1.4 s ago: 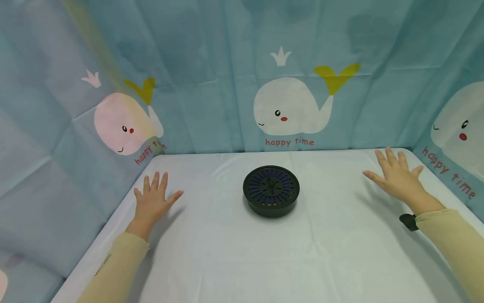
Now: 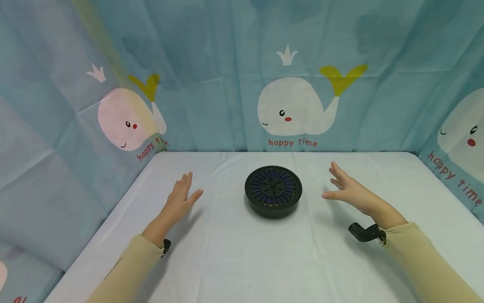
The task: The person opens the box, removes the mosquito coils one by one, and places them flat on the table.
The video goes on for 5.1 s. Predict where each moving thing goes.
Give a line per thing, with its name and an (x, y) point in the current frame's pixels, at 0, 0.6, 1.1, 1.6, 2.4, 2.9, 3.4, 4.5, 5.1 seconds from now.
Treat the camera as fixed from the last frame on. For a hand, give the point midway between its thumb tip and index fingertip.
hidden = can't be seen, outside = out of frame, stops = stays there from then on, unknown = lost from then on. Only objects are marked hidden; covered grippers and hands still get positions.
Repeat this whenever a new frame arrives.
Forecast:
left hand: (190, 182) (205, 183) (217, 182) (236, 182) (254, 176) (264, 174) (269, 175) stops
right hand: (325, 177) (309, 183) (302, 187) (296, 192) (291, 195) stops

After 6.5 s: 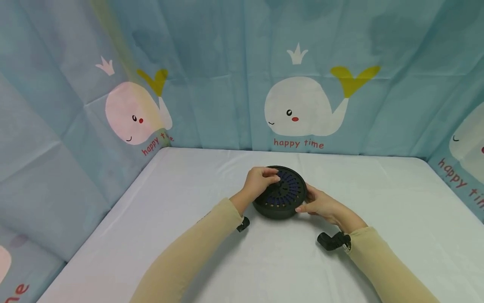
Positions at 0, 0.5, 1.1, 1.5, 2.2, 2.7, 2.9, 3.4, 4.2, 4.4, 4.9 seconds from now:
black round slotted lid: (279, 187) (280, 187) (280, 188) (280, 187) (280, 187) (279, 187) (279, 188) (279, 184) (262, 177) (258, 178) (242, 178)
left hand: (275, 176) (275, 176) (275, 177) (274, 176) (274, 176) (274, 177) (274, 176) (274, 171) (254, 164) (250, 165) (233, 165)

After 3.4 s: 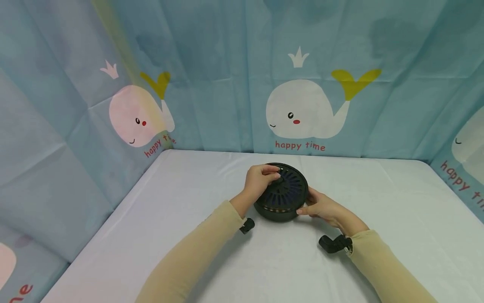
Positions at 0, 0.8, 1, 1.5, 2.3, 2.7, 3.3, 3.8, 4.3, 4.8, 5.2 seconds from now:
black round slotted lid: (281, 186) (263, 179) (259, 180) (244, 180) (224, 182) (217, 185) (212, 190) (209, 192) stops
left hand: (276, 173) (255, 166) (251, 166) (235, 167) (215, 170) (208, 175) (202, 179) (200, 183) (199, 183) (204, 172) (226, 177)

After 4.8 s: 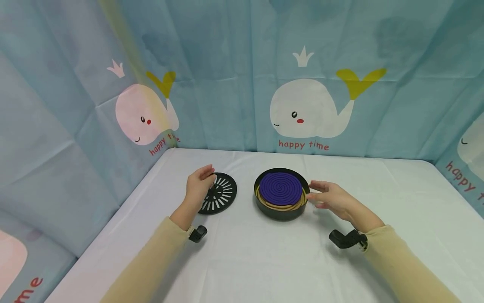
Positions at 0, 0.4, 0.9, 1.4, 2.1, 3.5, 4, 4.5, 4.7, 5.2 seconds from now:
purple mosquito coil: (281, 189) (281, 189) (281, 189) (276, 189) (275, 190) (298, 171) (314, 163) (327, 167) (328, 171) (327, 175)
left hand: (208, 171) (229, 176) (248, 185) (253, 187) stops
right hand: (305, 189) (307, 178) (301, 179) (299, 179) (292, 178) (313, 167) (328, 163) (339, 168) (339, 171) (341, 177)

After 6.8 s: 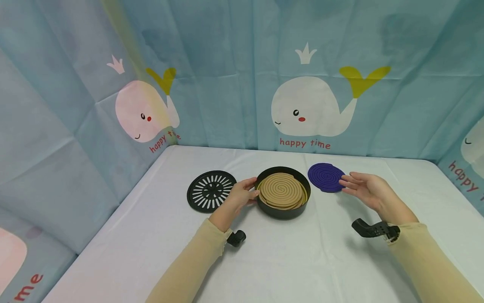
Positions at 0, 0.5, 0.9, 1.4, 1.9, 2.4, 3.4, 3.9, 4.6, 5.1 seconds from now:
tan mosquito coil: (280, 189) (280, 189) (280, 189) (280, 189) (279, 190) (277, 191) (276, 187) (276, 187) (280, 188) (304, 177)
right hand: (349, 172) (321, 172) (307, 175) (304, 175) (301, 176) (298, 177) (296, 173) (285, 178) (293, 182) (317, 174)

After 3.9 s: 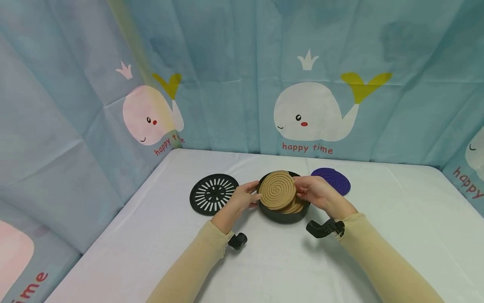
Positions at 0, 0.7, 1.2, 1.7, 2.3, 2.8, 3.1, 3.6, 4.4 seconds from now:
tan mosquito coil: (278, 190) (282, 191) (305, 180) (328, 177) (340, 177) (355, 176) (361, 177) (373, 178) (382, 178)
right hand: (287, 181) (295, 186) (319, 178) (343, 176) (357, 177) (372, 176) (380, 177) (393, 180) (401, 182)

